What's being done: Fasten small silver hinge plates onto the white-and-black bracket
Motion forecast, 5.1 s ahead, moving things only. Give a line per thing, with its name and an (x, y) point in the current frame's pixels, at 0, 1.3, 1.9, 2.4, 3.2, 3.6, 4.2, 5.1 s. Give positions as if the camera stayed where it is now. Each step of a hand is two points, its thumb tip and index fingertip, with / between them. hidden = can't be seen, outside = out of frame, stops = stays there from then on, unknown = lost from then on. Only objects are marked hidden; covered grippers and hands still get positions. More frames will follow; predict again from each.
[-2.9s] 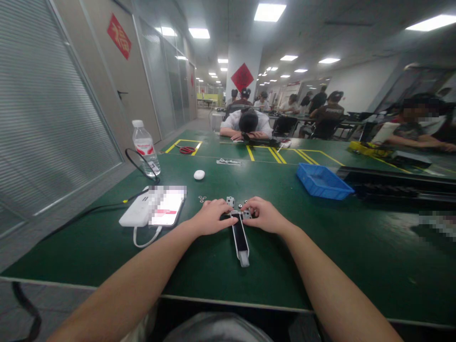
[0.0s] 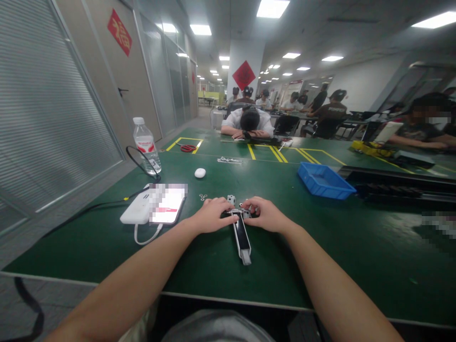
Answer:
small silver hinge plate: (232, 199) (232, 199) (232, 199) (232, 199) (232, 200) (225, 203) stops
left hand: (238, 218)/(236, 213) (229, 215)/(229, 211) (229, 215)/(228, 213) (231, 217)/(228, 213) (220, 213)/(233, 194) (223, 208)/(229, 198) (224, 209)/(229, 203) (220, 209)/(230, 201)
right hand: (246, 221)/(242, 210) (247, 215)/(245, 214) (247, 215)/(245, 215) (248, 215)/(247, 215) (254, 213)/(248, 212) (254, 213)/(248, 212) stops

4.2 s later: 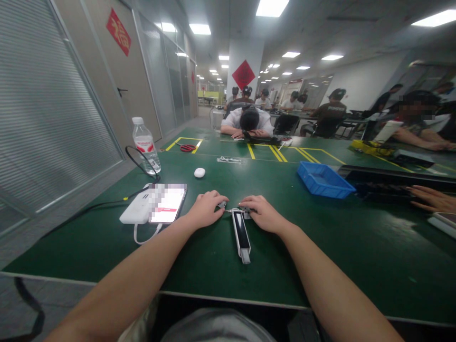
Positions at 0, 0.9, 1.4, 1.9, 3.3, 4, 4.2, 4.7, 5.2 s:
left hand: (223, 209)/(229, 203) (219, 209)/(229, 200) (233, 209)/(232, 202) (233, 207)/(231, 205) (223, 208)/(227, 208) (224, 211)/(227, 213) stops
right hand: (253, 212)/(236, 208) (252, 209)/(239, 204) (245, 211)/(235, 204) (241, 215)/(231, 208) (250, 208)/(242, 204) stops

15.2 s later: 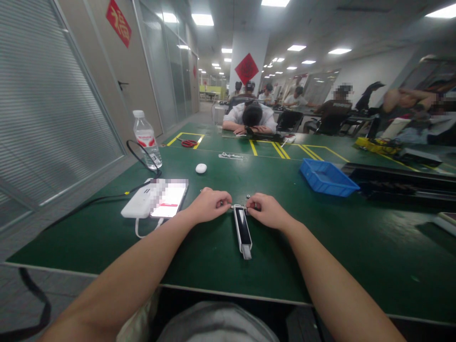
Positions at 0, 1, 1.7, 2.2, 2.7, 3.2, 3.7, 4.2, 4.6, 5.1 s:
left hand: (229, 206)/(229, 205) (230, 210)/(227, 209) (230, 209)/(228, 208) (224, 211)/(229, 208) (222, 209)/(231, 204) (221, 210)/(230, 204) (223, 207)/(228, 203) (222, 207)/(228, 203) (220, 203)/(227, 200) (205, 191)/(217, 189)
right hand: (250, 210)/(247, 211) (250, 210)/(247, 210) (250, 210)/(247, 211) (250, 210)/(247, 211) (250, 210)/(247, 211) (250, 210)/(247, 211) (250, 210)/(247, 211) (250, 210)/(247, 211) (259, 203)/(252, 201) (259, 202)/(248, 196)

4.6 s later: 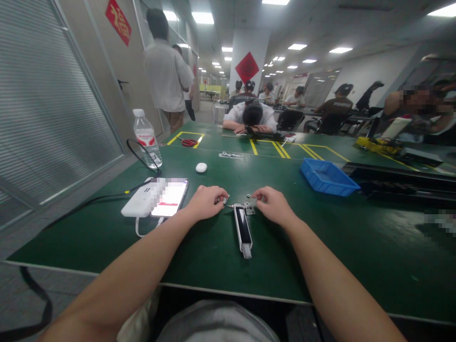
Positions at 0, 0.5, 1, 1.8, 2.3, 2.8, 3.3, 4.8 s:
left hand: (221, 202)/(227, 199) (206, 190)/(217, 188) (202, 190)/(206, 186) (203, 191)/(208, 192) (226, 207)/(229, 200) (226, 208)/(230, 202) stops

